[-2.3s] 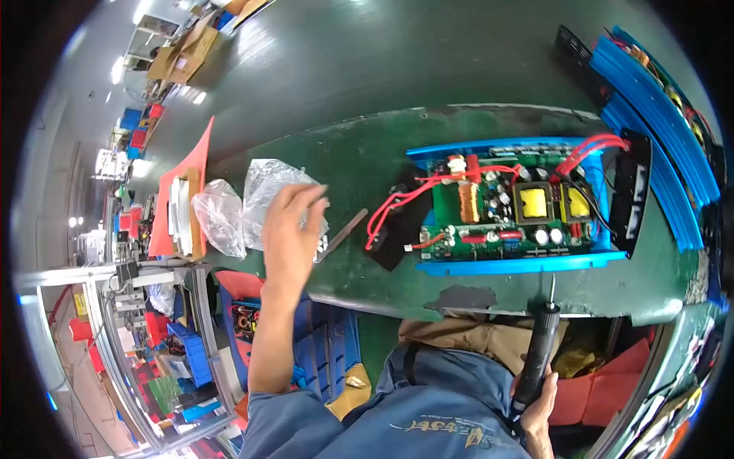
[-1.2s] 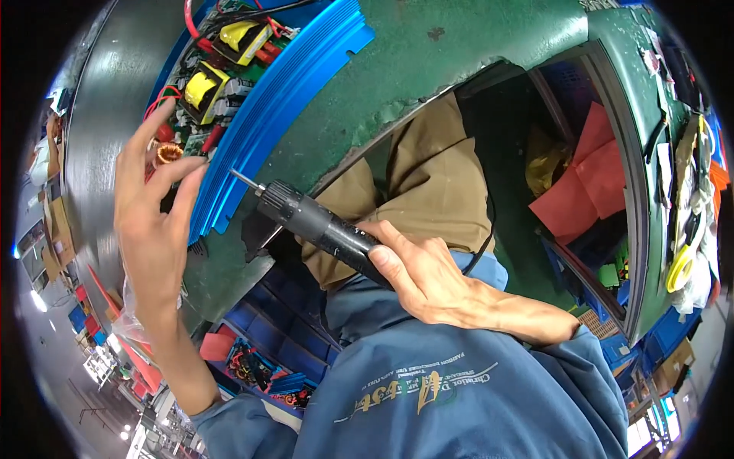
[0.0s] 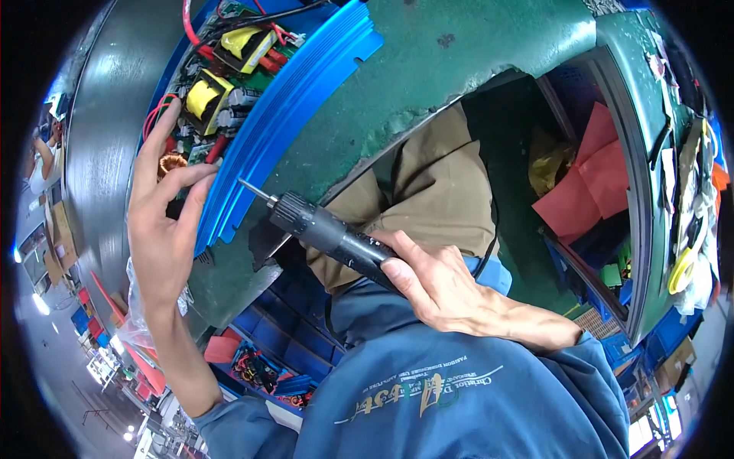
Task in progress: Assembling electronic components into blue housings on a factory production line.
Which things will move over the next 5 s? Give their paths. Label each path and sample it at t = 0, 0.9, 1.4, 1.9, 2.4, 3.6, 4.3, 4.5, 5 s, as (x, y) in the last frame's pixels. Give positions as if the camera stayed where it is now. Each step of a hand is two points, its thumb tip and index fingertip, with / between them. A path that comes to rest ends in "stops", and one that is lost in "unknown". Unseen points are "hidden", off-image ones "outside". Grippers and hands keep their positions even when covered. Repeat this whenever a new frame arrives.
blue inverter housing with circuit board: (239, 115) (236, 107) (240, 105) (235, 103) (227, 103) (235, 111) stops
black electric screwdriver: (333, 238) (359, 252) (380, 247) (391, 248) (391, 254) (448, 212) (329, 245) (326, 245) (321, 246)
left hand: (200, 178)/(206, 164) (225, 197)/(218, 185) (223, 194)/(218, 183) (227, 190)/(214, 178) (219, 225)/(220, 192) (172, 242)/(167, 232) (132, 279)/(136, 272) (140, 237)/(140, 217) (187, 200)/(185, 191)
right hand: (384, 267)/(371, 235) (392, 243)/(374, 287) (406, 241)/(384, 274) (410, 247)/(374, 278) (411, 247)/(372, 282) (463, 230)/(431, 231) (372, 269)/(361, 250) (366, 267)/(355, 248) (366, 258)/(351, 258)

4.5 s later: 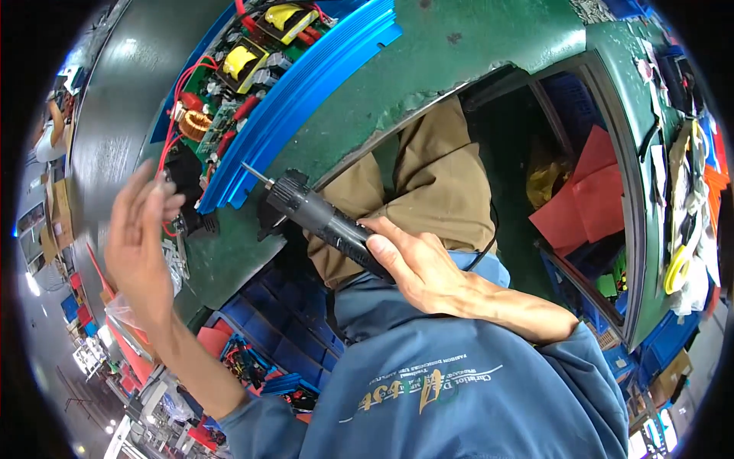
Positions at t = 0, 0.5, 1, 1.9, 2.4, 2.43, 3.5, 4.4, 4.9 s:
blue inverter housing with circuit board: (262, 86) (262, 86) (247, 75) (202, 80) (151, 84) (148, 83) (40, 182) stops
black electric screwdriver: (329, 226) (325, 224) (345, 241) (353, 243) (398, 229) (403, 227) outside stops
blue inverter housing with circuit board: outside outside outside outside outside outside hidden hidden (177, 155)
left hand: (148, 192)/(151, 176) (201, 162)/(199, 155) (222, 177)/(222, 166) (235, 209)/(227, 172) (214, 179)/(195, 172) (204, 175)/(185, 169) (182, 221)/(168, 210) (180, 244)/(161, 236) (200, 295)/(210, 251)
right hand: (370, 242)/(358, 229) (370, 232)/(354, 239) (391, 235)/(364, 274) (390, 239)/(368, 267) (437, 234)/(413, 247) (442, 234)/(418, 244) unknown

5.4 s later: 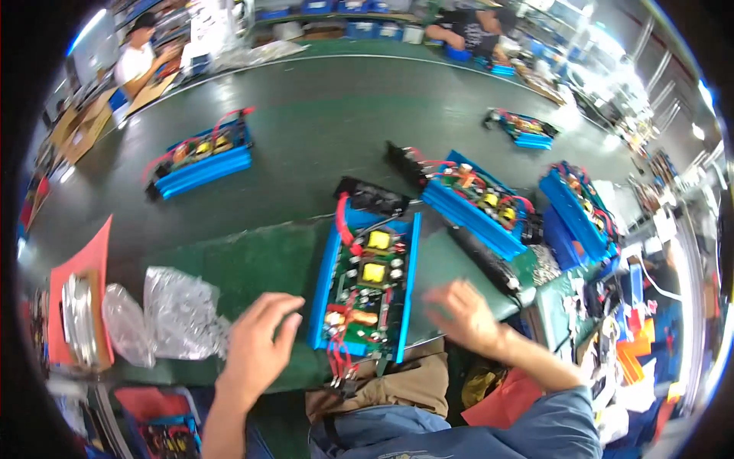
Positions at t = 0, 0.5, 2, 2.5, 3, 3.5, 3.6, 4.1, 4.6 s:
blue inverter housing with circuit board: (367, 281) (362, 283) (382, 267) (346, 279) (355, 271) stops
metal tweezers: (237, 332) (237, 332) hidden hidden (251, 321) (262, 320) (254, 318) hidden hidden
left hand: (296, 322)/(296, 304) (376, 216)/(365, 194) (319, 278)/(305, 231) (278, 308)/(264, 286) (252, 338)/(241, 321) (251, 329)/(246, 320) (243, 328)/(239, 319) (262, 333)/(244, 324) (253, 346)/(236, 336)
right hand: (431, 315)/(425, 302) (344, 388)/(343, 359) (420, 314)/(404, 297) (359, 252)/(359, 244) (310, 209)/(313, 204) (560, 270)/(561, 266) (565, 282)/(566, 278) (515, 193)/(516, 186) (474, 226)/(487, 225)

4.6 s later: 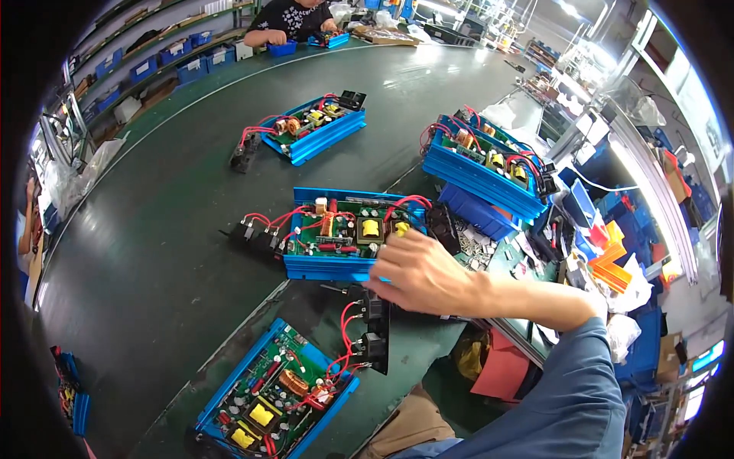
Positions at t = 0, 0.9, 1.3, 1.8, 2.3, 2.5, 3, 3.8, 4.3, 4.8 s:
blue inverter housing with circuit board: (353, 235) (347, 235) (386, 245) stops
blue inverter housing with circuit board: (310, 127) (310, 127) (281, 140) (279, 135) (323, 178) (335, 203) (300, 193) (342, 208) (337, 216) (337, 228)
right hand: (365, 287)/(380, 275) (347, 277)/(364, 266) (302, 143)/(310, 156) (299, 118)/(300, 125) (375, 156)/(370, 170) (389, 181)/(382, 194) (368, 169)/(357, 184) (375, 191)/(388, 203) (378, 201)/(390, 170) (373, 239)/(368, 220)

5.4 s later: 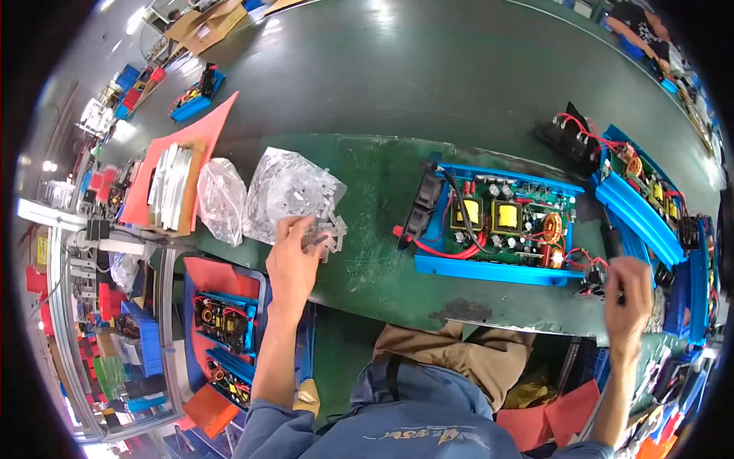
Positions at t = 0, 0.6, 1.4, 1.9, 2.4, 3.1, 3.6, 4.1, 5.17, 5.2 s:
black electric screwdriver: (618, 278) (618, 278) (618, 278) (618, 278) (610, 277) (505, 378) (478, 341) (478, 337) (482, 365) (481, 370)
metal tweezers: (312, 239) (416, 311) (490, 288) (488, 294) (462, 247) (456, 248) (466, 231) (467, 231) (469, 273) (468, 276)
small metal clamp strip: hidden (454, 324) (528, 318) (517, 322) (496, 259) (492, 251) (489, 246) (490, 247) hidden hidden
left hand: (317, 237)/(308, 223) (407, 303)/(401, 288) (498, 296)/(496, 280) (488, 295)/(489, 285) (465, 245)/(461, 238) (466, 251)/(473, 248) (475, 237)/(475, 225) (476, 235)/(476, 223) (480, 277)/(487, 267) (479, 278)/(487, 268)
right hand: (614, 274)/(615, 264) (469, 338)/(479, 320) (535, 323)/(535, 309) (527, 329)/(533, 313) (607, 316)/(634, 304) (475, 405)/(489, 388) (489, 375)/(481, 358) (495, 368)/(477, 354) (504, 383)/(465, 386) (504, 385)/(464, 388)

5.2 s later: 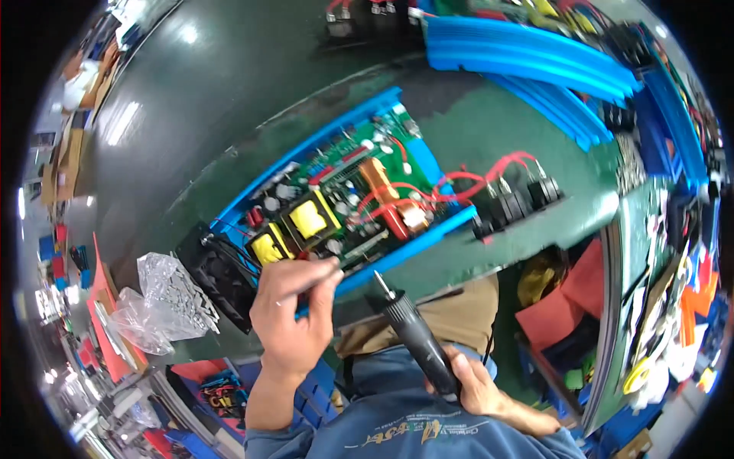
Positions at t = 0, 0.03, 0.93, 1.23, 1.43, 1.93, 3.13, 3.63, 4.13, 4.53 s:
black electric screwdriver: (421, 344) (423, 349) (414, 355) (409, 352) (412, 348) (408, 355) (421, 346) (411, 346) (524, 301) (519, 296)
blue inverter housing with circuit board: (335, 207) (335, 207) (335, 207) (335, 207) (335, 207) (335, 207) (329, 204) (355, 192) (342, 210) (331, 205)
metal tweezers: (307, 287) (307, 291) (297, 319) (296, 318) hidden hidden (354, 315) hidden hidden hidden
left hand: (331, 276)/(322, 267) (332, 277)/(322, 269) (322, 295)/(313, 291) (302, 313)/(300, 298) (285, 296)/(288, 276) (304, 288)/(293, 257) (350, 296)/(342, 271) (342, 287)/(336, 265) (354, 128)/(362, 95) (387, 98)/(389, 91)
right hand: (459, 354)/(424, 364) (460, 355)/(425, 366) (430, 393)/(415, 381) (421, 395)/(410, 378) (420, 394)/(409, 375) (418, 395)/(410, 375) (467, 356)/(419, 367) (439, 343)/(401, 365) (526, 331)/(501, 308) (522, 323)/(496, 304)

